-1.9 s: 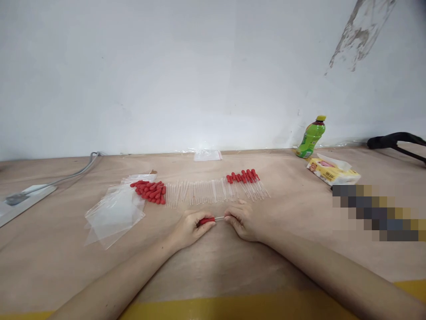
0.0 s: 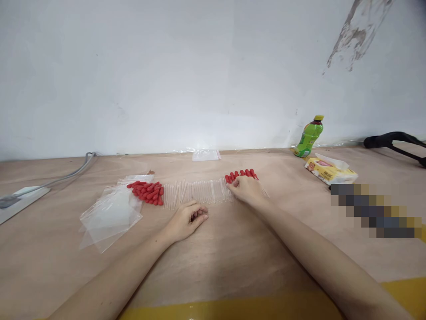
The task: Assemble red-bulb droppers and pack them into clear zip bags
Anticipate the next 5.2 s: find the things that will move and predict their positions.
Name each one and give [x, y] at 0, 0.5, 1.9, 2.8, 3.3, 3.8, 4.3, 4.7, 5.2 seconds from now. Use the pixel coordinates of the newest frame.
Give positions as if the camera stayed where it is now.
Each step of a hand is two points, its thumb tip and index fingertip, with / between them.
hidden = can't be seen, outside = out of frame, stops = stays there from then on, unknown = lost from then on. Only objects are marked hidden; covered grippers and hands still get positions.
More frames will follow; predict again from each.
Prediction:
red rubber bulb: hidden hidden hidden [204, 208] [206, 209] [208, 219] [207, 214] [207, 218] [207, 220]
clear glass dropper tube: hidden hidden [229, 188] [224, 205] [221, 212] [223, 218] [222, 213] [222, 216] [220, 219]
left hand: [206, 215]/[209, 214] [207, 216]/[209, 214] [159, 189]/[159, 189] [204, 207]/[208, 206] [211, 213]/[212, 212] [214, 221]/[216, 221] [211, 217]/[215, 206] [214, 222]/[216, 219] [213, 224]/[216, 220]
right hand: [230, 184]/[236, 190] [235, 182]/[237, 188] [230, 189]/[231, 191] [233, 209]/[227, 206] [228, 216]/[223, 214] [227, 218]/[224, 219] [228, 214]/[224, 216] [227, 216]/[228, 220] [223, 217]/[224, 223]

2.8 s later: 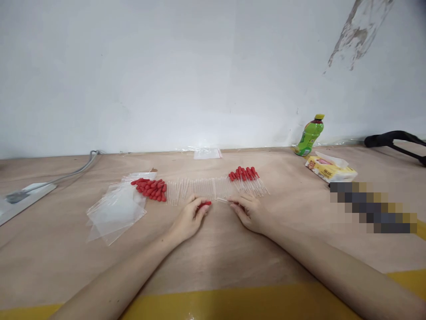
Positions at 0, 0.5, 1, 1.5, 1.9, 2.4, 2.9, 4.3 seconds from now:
red rubber bulb: [206, 204] [208, 206] [210, 214] [209, 210] [209, 214] [209, 215] [231, 175] hidden
clear glass dropper tube: [225, 201] [223, 208] [224, 213] [223, 209] [224, 212] [222, 215] [238, 186] hidden
left hand: [206, 203]/[209, 203] [213, 209]/[214, 208] [215, 217]/[218, 217] [213, 213]/[217, 202] [215, 217]/[217, 215] [215, 219]/[218, 216] [213, 215]/[214, 208] [179, 188]/[177, 188]
right hand: [234, 205]/[228, 202] [229, 212]/[225, 210] [229, 214]/[225, 215] [229, 210]/[226, 212] [229, 212]/[229, 215] [225, 213]/[225, 219] [237, 186]/[239, 195] [234, 188]/[235, 190]

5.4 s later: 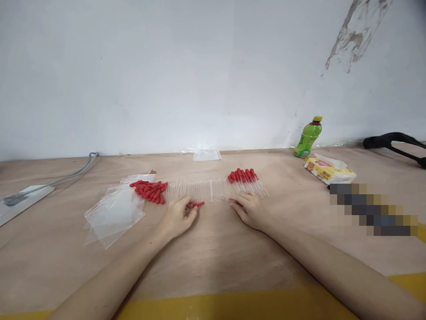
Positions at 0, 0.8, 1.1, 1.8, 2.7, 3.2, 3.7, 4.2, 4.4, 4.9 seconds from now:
red rubber bulb: [198, 204] [207, 205] [208, 211] [207, 215] [218, 194] hidden hidden hidden hidden hidden
clear glass dropper tube: [227, 201] [222, 206] [221, 212] [222, 214] [231, 200] [247, 184] hidden hidden hidden hidden
left hand: [194, 207]/[196, 206] [210, 208]/[211, 207] [212, 214]/[214, 213] [214, 218]/[216, 216] [209, 215]/[211, 202] [210, 216]/[213, 215] [210, 216]/[213, 215] [210, 216]/[214, 215] [206, 210]/[207, 212] [164, 184]/[163, 184]
right hand: [234, 204]/[229, 202] [227, 211]/[223, 210] [227, 214]/[223, 215] [228, 214]/[226, 217] [235, 201]/[234, 205] [246, 182]/[249, 190] [242, 181]/[248, 190] [229, 187]/[231, 188] [229, 187]/[230, 189] [239, 198]/[231, 193]

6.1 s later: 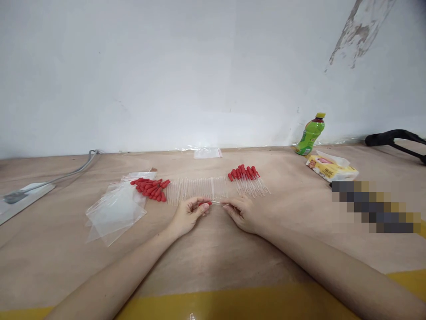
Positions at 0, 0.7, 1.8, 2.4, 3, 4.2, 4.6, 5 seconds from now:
red rubber bulb: [205, 203] [204, 206] [206, 214] [234, 167] hidden hidden hidden hidden
clear glass dropper tube: [220, 204] [218, 206] [219, 213] [240, 176] hidden hidden hidden hidden
red rubber bulb: hidden hidden hidden hidden hidden [167, 178] [207, 205] [205, 203]
clear glass dropper tube: hidden hidden hidden hidden [226, 186] [227, 194] [223, 198] [218, 203]
left hand: [209, 206]/[210, 202] [211, 206]/[211, 210] [213, 218]/[216, 216] [207, 211]/[210, 206] [207, 214]/[211, 209] [171, 179]/[169, 180] [209, 206]/[210, 203] [210, 207]/[210, 205]
right hand: [226, 207]/[219, 205] [224, 210]/[216, 205] [221, 213]/[223, 219] [239, 179]/[241, 187] [228, 183]/[232, 187] [233, 198]/[229, 196] [230, 203]/[225, 201] [227, 207]/[223, 205]

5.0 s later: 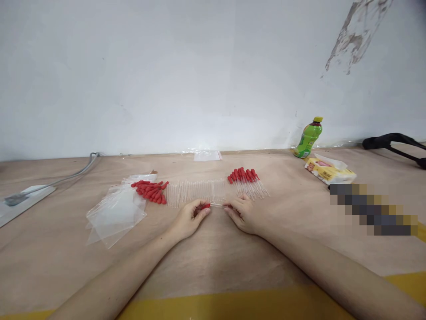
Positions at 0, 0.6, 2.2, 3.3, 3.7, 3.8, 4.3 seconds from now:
red rubber bulb: [206, 205] [207, 214] [234, 169] hidden hidden hidden hidden
clear glass dropper tube: [218, 205] [220, 212] [241, 179] hidden hidden hidden hidden
clear glass dropper tube: hidden hidden hidden hidden [227, 182] [230, 188] [225, 201]
left hand: [210, 210]/[211, 207] [212, 216]/[214, 218] [203, 208]/[207, 207] [205, 214]/[209, 213] [176, 187]/[176, 187] [167, 184]/[167, 181] [168, 180]/[162, 180]
right hand: [227, 209]/[223, 207] [227, 212]/[224, 214] [241, 183]/[243, 190] [228, 185]/[231, 187] [231, 186]/[232, 187] [233, 190]/[234, 191] [231, 205]/[229, 203]

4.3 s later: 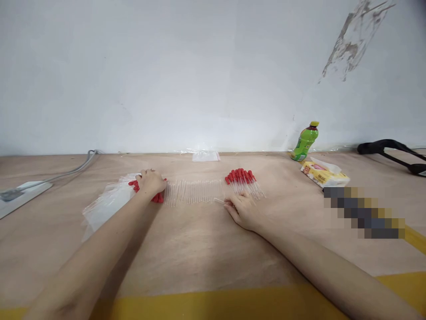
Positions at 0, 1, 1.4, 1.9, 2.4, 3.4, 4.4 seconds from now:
red rubber bulb: [164, 180] [203, 209] [204, 213] [202, 214] [202, 218] [224, 178] hidden
clear glass dropper tube: [222, 202] [215, 210] [216, 212] [217, 213] [215, 216] [227, 189] hidden
left hand: [165, 180]/[159, 179] [207, 211]/[210, 211] [208, 216]/[211, 216] [207, 217]/[210, 216] [207, 220]/[210, 220] [202, 215]/[205, 214] [190, 201]/[190, 199]
right hand: [227, 205]/[225, 203] [221, 212]/[214, 210] [222, 214]/[216, 211] [222, 213]/[222, 217] [218, 216]/[219, 221] [228, 183]/[231, 189] [225, 189]/[228, 190]

